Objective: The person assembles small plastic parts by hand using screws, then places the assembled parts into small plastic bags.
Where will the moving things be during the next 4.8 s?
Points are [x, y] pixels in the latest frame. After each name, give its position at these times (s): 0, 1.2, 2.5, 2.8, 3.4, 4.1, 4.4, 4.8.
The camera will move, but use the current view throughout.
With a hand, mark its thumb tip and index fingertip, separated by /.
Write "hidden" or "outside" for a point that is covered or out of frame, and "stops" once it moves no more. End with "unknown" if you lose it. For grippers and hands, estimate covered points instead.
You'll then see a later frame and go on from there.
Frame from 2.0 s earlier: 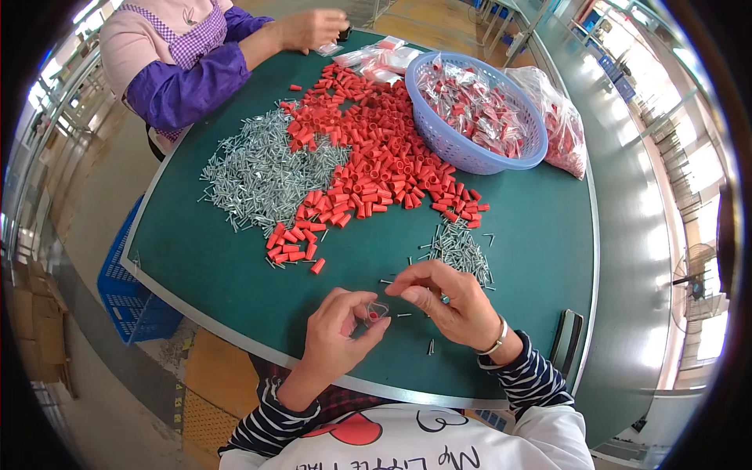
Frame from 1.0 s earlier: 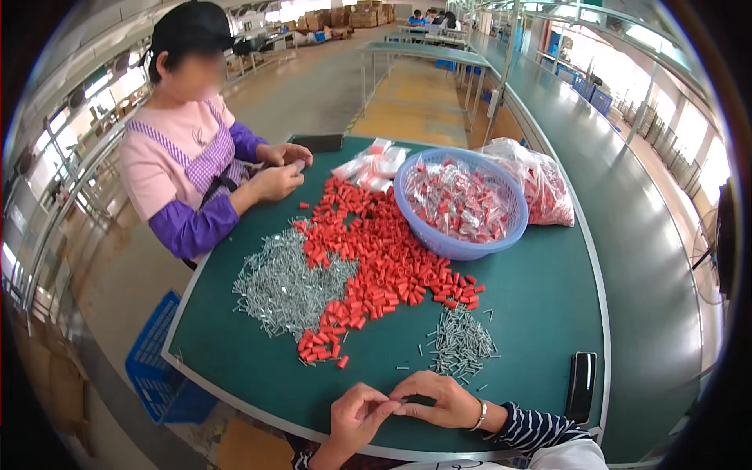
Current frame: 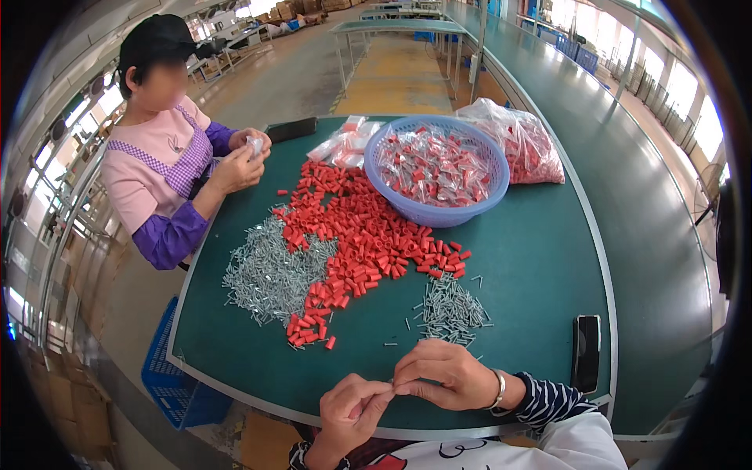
small clear zip bag: hidden [368, 380] [382, 375] [391, 377] [388, 377] [394, 376] [411, 393] [414, 404]
left hand: [391, 390]/[385, 388] [345, 355]/[373, 346] [392, 380]/[380, 385] [393, 383]/[388, 379] [380, 382]/[378, 382] [393, 389]/[389, 389] [415, 409]/[413, 382] [418, 410]/[421, 386]
right hand: [404, 391]/[402, 386] [369, 373]/[367, 363] [401, 382]/[399, 376] [404, 378]/[404, 373] [407, 391]/[397, 380] [413, 397]/[406, 387] [423, 409]/[414, 397] [431, 415]/[423, 405]

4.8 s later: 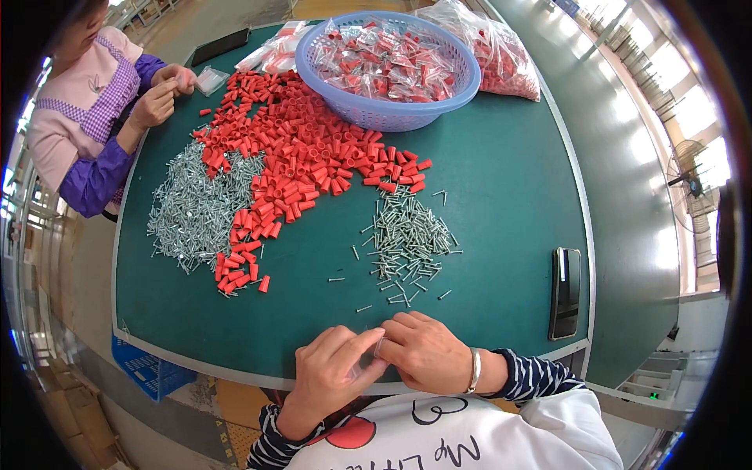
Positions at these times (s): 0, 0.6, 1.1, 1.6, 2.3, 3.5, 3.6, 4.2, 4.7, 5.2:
small clear zip bag: [372, 351] [368, 352] [364, 335] [362, 329] [361, 322] [359, 326] [360, 324] [327, 331] [327, 326] [330, 325]
pinch of small silver screws: hidden hidden hidden [417, 263] [368, 306] [366, 318] [368, 318] [329, 329] stops
left hand: [378, 358]/[378, 331] [386, 349]/[384, 325] [376, 336]/[367, 313] [378, 333]/[365, 309] [373, 328]/[357, 304] [371, 328]/[357, 305] [370, 328]/[356, 306] [341, 333]/[324, 312] [339, 329]/[320, 307] [346, 328]/[324, 305]
right hand: [394, 363]/[383, 352] [410, 350]/[396, 341] [443, 269]/[443, 267] [418, 273]/[419, 265] [375, 303]/[369, 301] [366, 333]/[353, 311] [367, 332]/[355, 309] [374, 351]/[364, 343] [371, 331]/[367, 321] [352, 323]/[340, 309]

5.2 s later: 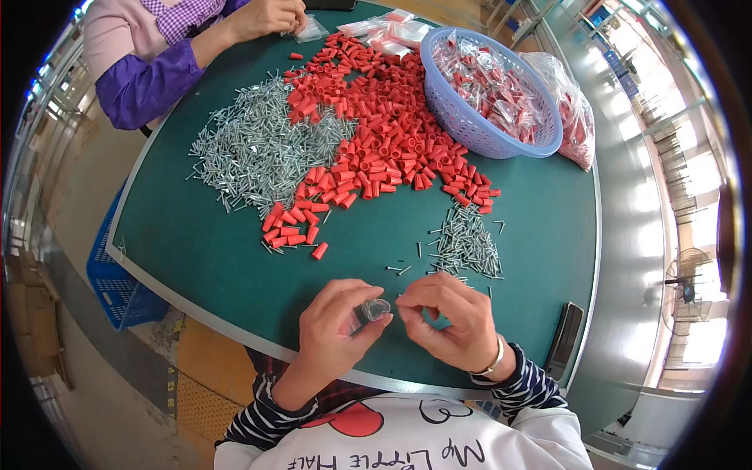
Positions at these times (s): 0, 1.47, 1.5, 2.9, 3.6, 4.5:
small clear zip bag: [372, 311] [370, 308] [370, 308] [364, 313] [377, 306] [417, 321]
red plastic cap: hidden hidden hidden [373, 304] [380, 308] [414, 300]
left hand: [383, 318]/[377, 290] [384, 313]/[376, 286] [384, 313]/[376, 285] [381, 314]/[372, 289] [379, 316]/[375, 291] [394, 322]/[399, 313]
right hand: [406, 315]/[405, 299] [397, 264]/[390, 251] [397, 263]/[391, 249] [392, 309]/[380, 273] [391, 320]/[389, 304] [414, 309]/[414, 291]

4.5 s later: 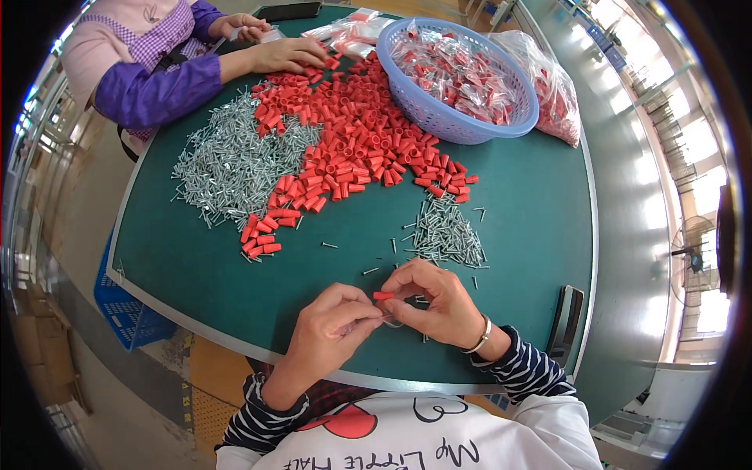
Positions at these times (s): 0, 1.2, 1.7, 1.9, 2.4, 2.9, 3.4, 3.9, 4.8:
small clear zip bag: [389, 317] [376, 313] [371, 318] [368, 327] [380, 328] [391, 331] [392, 316] [478, 76] hidden
red plastic cap: [384, 296] [377, 313] [373, 311] [376, 315] [383, 326] [391, 338] [390, 322] [477, 76] hidden
left hand: [374, 320]/[377, 310] [360, 318]/[359, 310] [361, 322]/[365, 306] [360, 324]/[365, 318] [366, 327]/[365, 318] [374, 329]/[370, 321] [374, 318]/[369, 312] [326, 275]/[351, 270] [336, 296]/[359, 285]
right hand: [391, 305]/[390, 288] [389, 332]/[390, 317] [382, 333]/[386, 321] [387, 331]/[386, 323] [393, 329]/[392, 312] [393, 327]/[393, 319] [395, 313]/[397, 308] [499, 146]/[493, 134] [377, 298]/[370, 288]

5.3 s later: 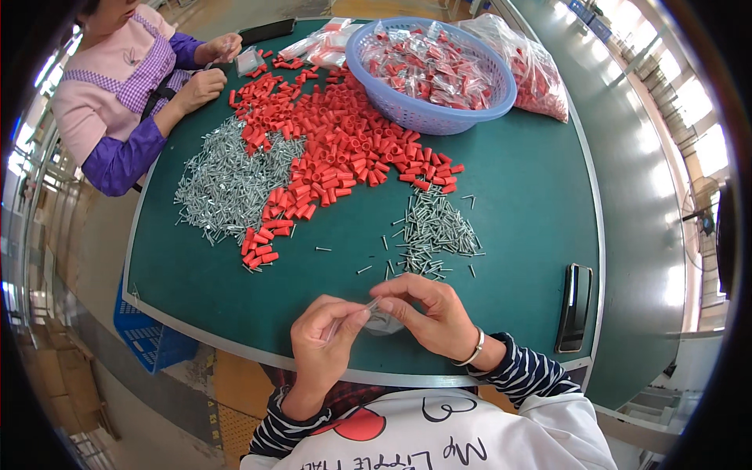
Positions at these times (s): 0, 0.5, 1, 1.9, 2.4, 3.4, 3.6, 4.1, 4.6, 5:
small clear zip bag: [381, 317] [359, 311] [362, 302] [367, 321] [377, 331] [383, 338] [378, 331] [379, 326] [381, 324] [377, 320]
bunch of empty clear bags: [330, 331] [342, 347] [345, 336] [330, 339] [354, 349] [362, 345] [358, 338] [359, 336] stops
left hand: [367, 314]/[365, 306] [372, 321]/[354, 324] [366, 324]/[362, 313] [357, 329]/[349, 330] [382, 348]/[373, 315] [399, 343]/[389, 318] [395, 337]/[382, 313] [396, 333]/[382, 309] [398, 330]/[384, 305] [394, 326]/[380, 301]
right hand: [382, 306]/[375, 295] [383, 319]/[378, 310] [384, 319]/[382, 311] [384, 345]/[370, 328] [398, 354]/[388, 337] [435, 330]/[418, 319] [446, 276]/[442, 269] [441, 270]/[442, 262] [433, 268]/[432, 267] [430, 272]/[430, 262]

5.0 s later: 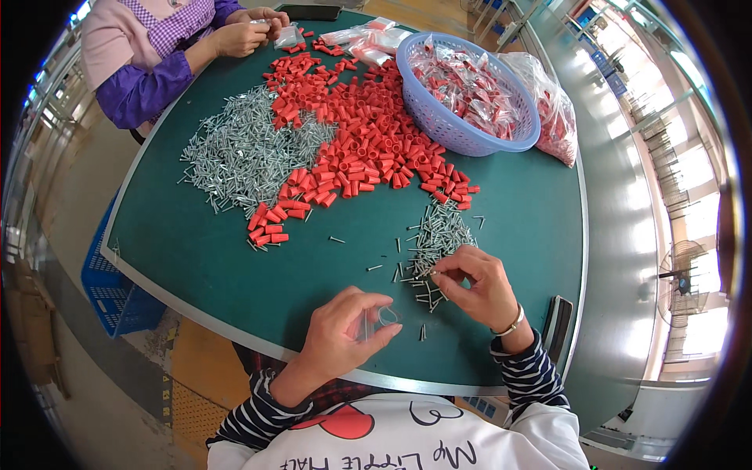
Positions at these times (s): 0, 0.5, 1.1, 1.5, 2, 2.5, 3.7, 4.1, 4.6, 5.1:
small clear zip bag: [381, 320] [377, 320] [377, 318] [379, 316] [378, 313] [378, 313] [386, 327] [386, 324] [398, 300] [388, 313]
bunch of empty clear bags: [360, 328] [356, 328] [358, 325] [359, 323] [362, 321] [359, 321] [343, 342] [344, 336] [333, 322] [338, 329]
red plastic cap: hidden hidden hidden [437, 184] [408, 218] [382, 311] [387, 325] [386, 323] [397, 302] [388, 314]
pinch of small silver screws: [430, 273] [427, 278] [385, 313] hidden hidden hidden hidden hidden hidden hidden
left hand: [394, 328]/[388, 301] [390, 329]/[385, 302] [390, 326]/[383, 299] [393, 325]/[383, 299] [393, 323]/[383, 296] [394, 320]/[382, 292] [392, 340]/[371, 325] [385, 335]/[371, 319] [370, 316]/[363, 289] [377, 318]/[375, 310]
right hand: [437, 281]/[438, 272] [432, 284]/[431, 276] [393, 324]/[391, 308] [443, 196]/[442, 183] [424, 226]/[415, 216] [414, 321]/[400, 303] [396, 337]/[391, 320] [396, 331]/[396, 318] [414, 303]/[418, 294] [402, 315]/[403, 309]

